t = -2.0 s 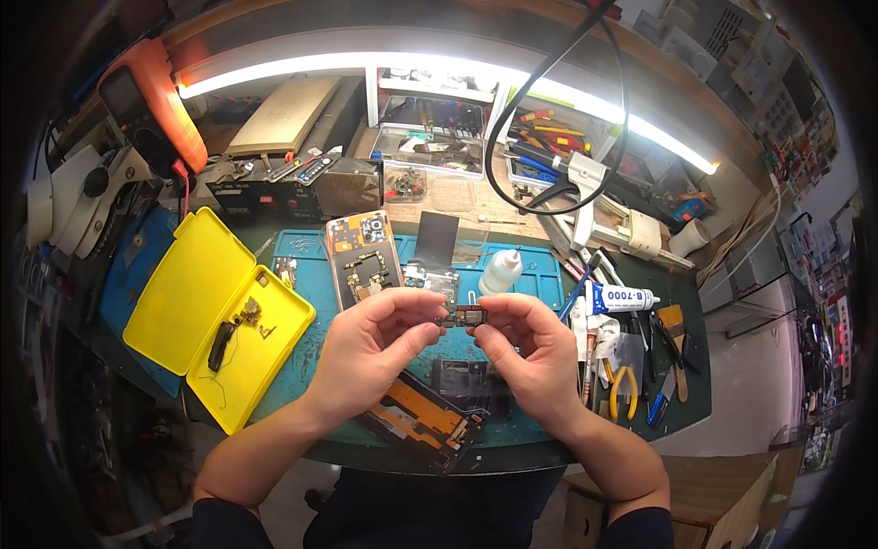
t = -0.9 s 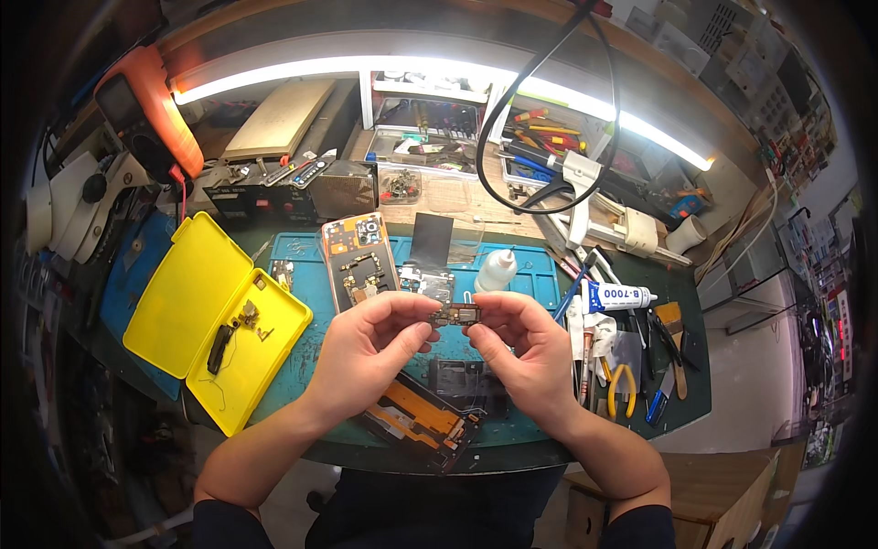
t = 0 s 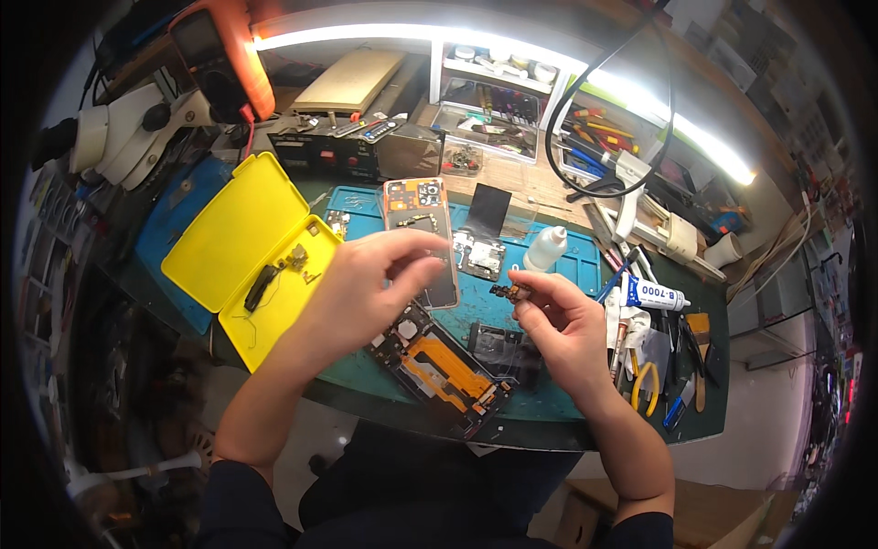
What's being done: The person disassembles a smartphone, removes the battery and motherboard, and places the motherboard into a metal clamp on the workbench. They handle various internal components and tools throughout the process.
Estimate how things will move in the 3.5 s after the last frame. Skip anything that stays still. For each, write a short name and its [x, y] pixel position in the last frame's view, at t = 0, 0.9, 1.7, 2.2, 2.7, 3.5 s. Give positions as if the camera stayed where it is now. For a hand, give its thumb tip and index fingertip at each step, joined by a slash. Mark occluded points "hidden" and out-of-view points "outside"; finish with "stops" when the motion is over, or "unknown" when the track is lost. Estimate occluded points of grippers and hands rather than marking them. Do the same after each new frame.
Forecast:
small charging port circuit board: [510, 292] [462, 351] [552, 273] [537, 291] [496, 319] [487, 319]
black phone frame with orange flex cables: [436, 368] [442, 342] [480, 265] [486, 275] [483, 276] [463, 254]
left hand: [434, 270]/[437, 247] [432, 339]/[393, 247] [462, 238]/[504, 232] [455, 229]/[509, 239] [449, 227]/[505, 236] [420, 198]/[486, 203]
right hand: [518, 309]/[513, 282] [475, 361]/[468, 346] [550, 293]/[550, 266] [534, 304]/[538, 281] [511, 320]/[514, 303] [544, 298]/[547, 281]

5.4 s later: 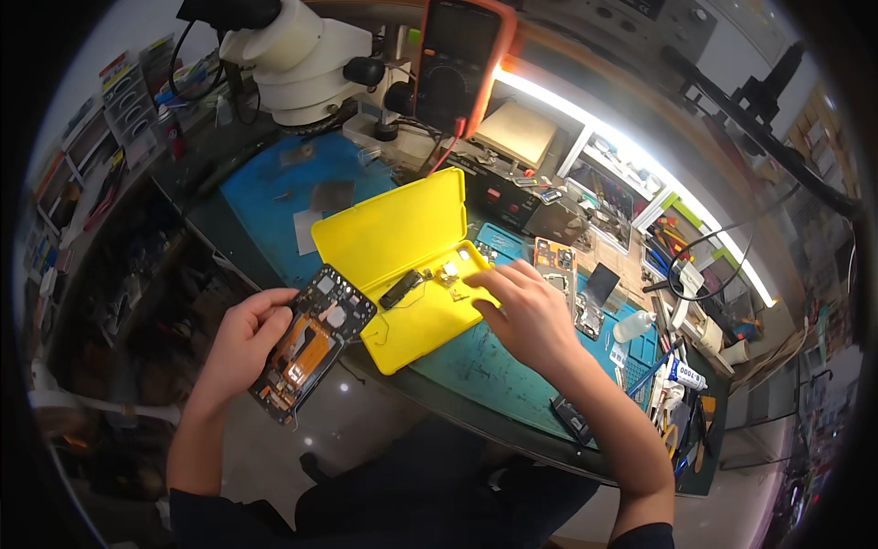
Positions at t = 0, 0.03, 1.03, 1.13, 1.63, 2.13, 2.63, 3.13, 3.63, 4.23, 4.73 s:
small charging port circuit board: [279, 399] [277, 403] [287, 407] [291, 405] [298, 401] [368, 361] [389, 345] [386, 347] [386, 347] hidden hidden
black phone frame with orange flex cables: [311, 343] [309, 347] [323, 354] [328, 353] [342, 345] [413, 313] [437, 306] stops
black phone battery: [572, 419] [572, 419] [572, 419] [572, 419] [572, 419] [572, 419] [572, 419] [566, 405] [531, 396] [416, 315] [413, 311]
small white squeeze bottle: [632, 327] [632, 327] [632, 327] [632, 327] [632, 327] [632, 327] [632, 327] [632, 327] [632, 327] [632, 327] [645, 265]
left hand: [283, 308]/[295, 296] [281, 312]/[293, 301] [299, 327]/[315, 312] [303, 325]/[319, 311] [318, 318]/[332, 301] [394, 286]/[401, 274] [416, 281]/[424, 264] [391, 284]/[404, 262] [461, 426]/[467, 369] [404, 344]/[413, 290] [381, 318]/[385, 266]
right hand: [487, 313]/[489, 297] [471, 303]/[472, 284] [440, 277]/[453, 267] [437, 276]/[452, 268] [447, 268]/[456, 267] [521, 268]/[540, 272] [588, 323]/[604, 332] [571, 422]/[596, 385] [548, 401]/[552, 382] [619, 331]/[651, 310] [623, 264]/[649, 250]

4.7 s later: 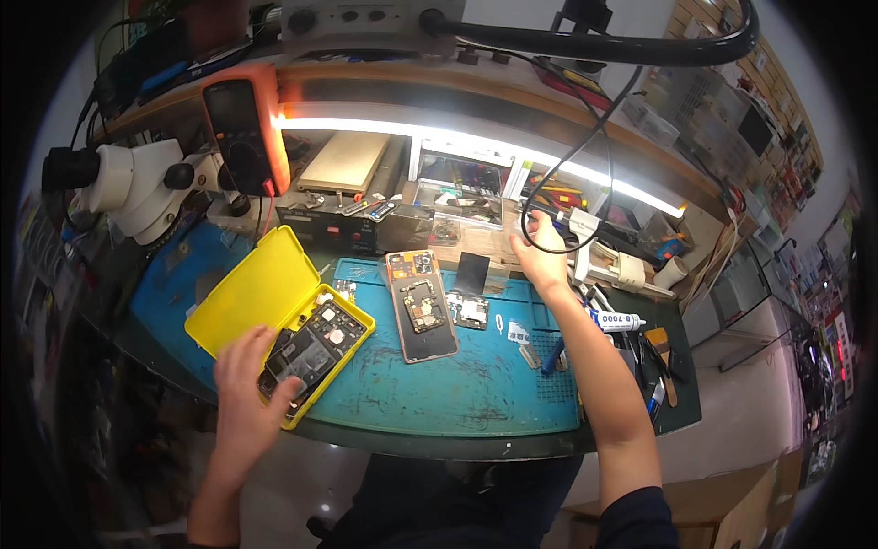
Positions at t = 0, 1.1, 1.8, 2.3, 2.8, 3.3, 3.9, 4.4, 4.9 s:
yellow hinged plastic case: [277, 320] [317, 348] [163, 363] [142, 305] stops
phone motherboard: [421, 306] [436, 311] [449, 362] [449, 405] [459, 409] [493, 339] [486, 373] [471, 376] [471, 362]
phone back cover with pinkish rim: [421, 306] [421, 306] [421, 306] [421, 306] [421, 306] [421, 305] [294, 353] [128, 311] [163, 293]
left hand: [275, 380]/[258, 334] [313, 422]/[279, 349] [178, 432]/[124, 372] [145, 343]/[114, 314] [133, 339]/[103, 311] [398, 314]/[378, 281] [259, 347]/[248, 323] [107, 306]/[110, 302] [143, 298]/[140, 279]
right hand: [510, 238]/[535, 213] [448, 333]/[426, 273] [464, 386]/[445, 325] [454, 426]/[442, 367] [462, 433]/[466, 371] [488, 339]/[484, 322] [489, 365]/[483, 351] [478, 367]/[472, 356] [485, 358]/[475, 349]

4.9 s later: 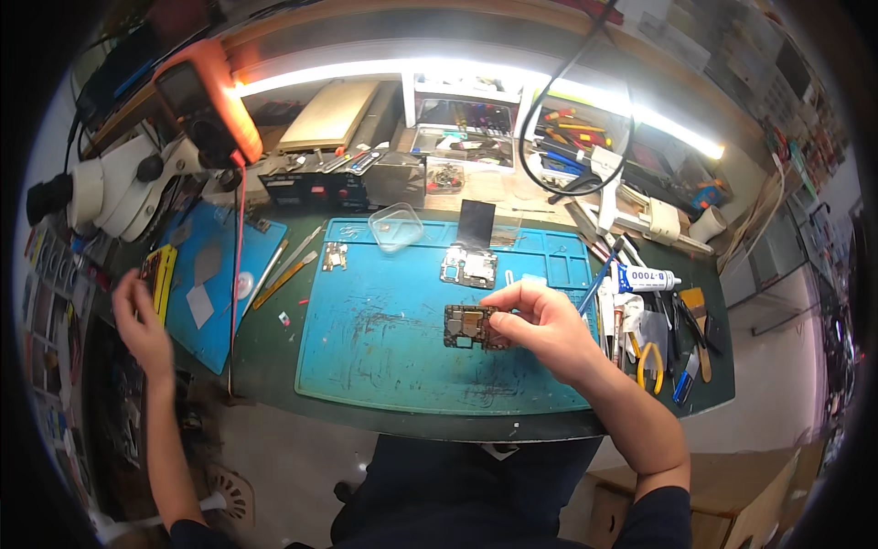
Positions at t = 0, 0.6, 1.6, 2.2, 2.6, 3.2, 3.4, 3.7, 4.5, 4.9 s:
phone motherboard: [476, 327] [481, 292] [478, 301] [478, 306] [479, 304] [479, 304] [479, 303] [472, 307] [471, 323] [472, 330]
left hand: [143, 289]/[138, 272] [449, 306]/[464, 293] [458, 337]/[460, 269] [458, 340]/[460, 273] [457, 339]/[461, 271] [455, 339]/[461, 271] [458, 335]/[468, 272] [450, 316]/[457, 306] [443, 303]/[458, 304] [445, 312]/[461, 305]
right hand: [493, 322]/[482, 311] [518, 316]/[503, 273] [503, 318]/[501, 272] unknown

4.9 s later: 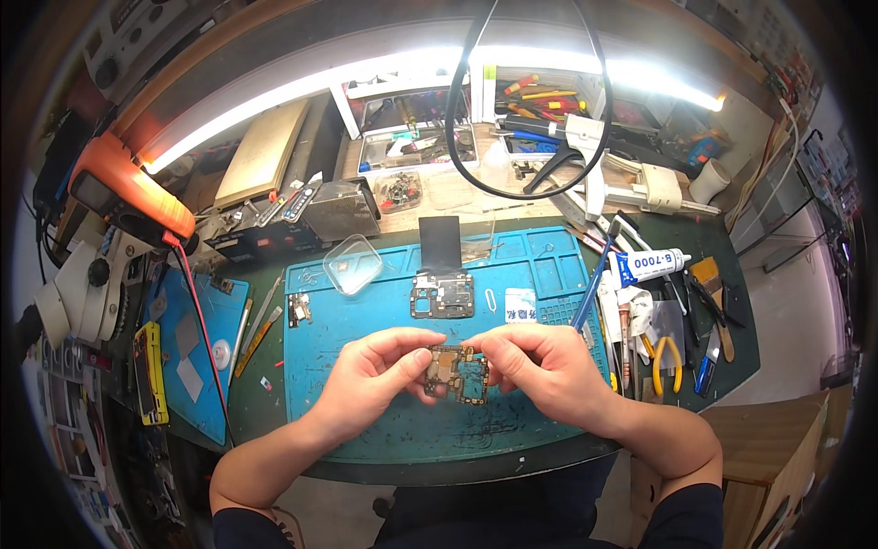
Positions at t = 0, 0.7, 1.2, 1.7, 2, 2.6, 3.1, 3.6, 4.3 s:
phone motherboard: [456, 371] [455, 356] [459, 366] [454, 356] [460, 362] [454, 337] [454, 343] [454, 340] [481, 317]
left hand: [424, 355]/[443, 339] [418, 347]/[428, 309] [429, 368]/[436, 321] [434, 373]/[443, 326] [436, 376]/[447, 335] [419, 350]/[433, 321] [411, 343]/[436, 321] [410, 341]/[433, 319] [350, 282]/[338, 250]
right hand: [488, 346]/[468, 354] [492, 346]/[477, 342] [480, 360]/[469, 344] [478, 360]/[471, 345] [482, 358]/[472, 331] [486, 348]/[483, 331] [488, 341]/[482, 324] [489, 340]/[485, 326] [510, 315]/[507, 300]

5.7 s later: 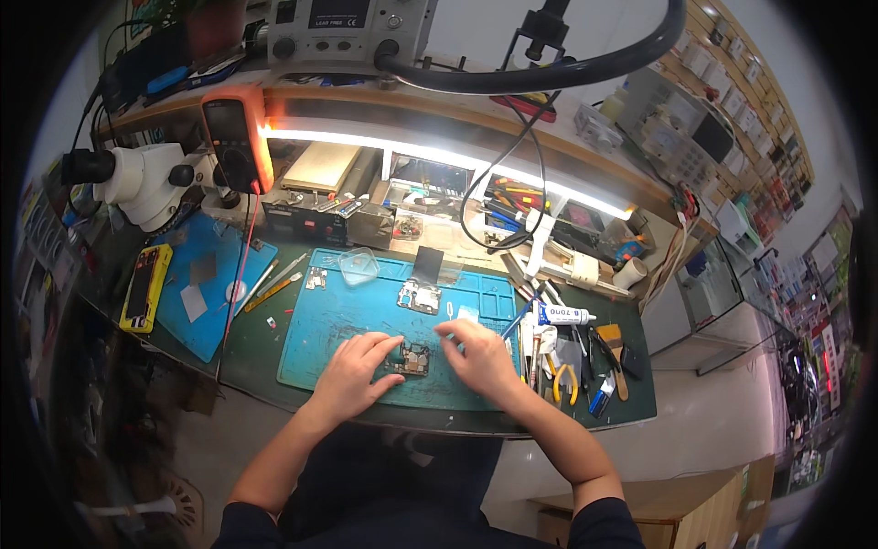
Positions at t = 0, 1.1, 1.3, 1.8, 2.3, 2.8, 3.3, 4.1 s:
phone motherboard: [406, 358] [412, 361] [411, 367] [397, 320] [415, 317] [402, 336] [385, 339] [391, 320]
motherboard cover plate with black flap: [423, 283] [512, 260] [496, 282] [486, 280] stops
left hand: [396, 379]/[397, 338] [397, 385]/[399, 348] [397, 386]/[399, 348] [380, 344]/[385, 303] [398, 337]/[398, 286] [355, 286]/[360, 264] [358, 223]/[375, 206] [612, 138]/[586, 116]
right hand: [444, 338]/[440, 329] [521, 290]/[522, 283] [513, 308]/[512, 299] [420, 333]/[421, 308] [417, 322]/[424, 313] [416, 337]/[419, 328] [401, 341]/[403, 331] [402, 328]/[405, 319]

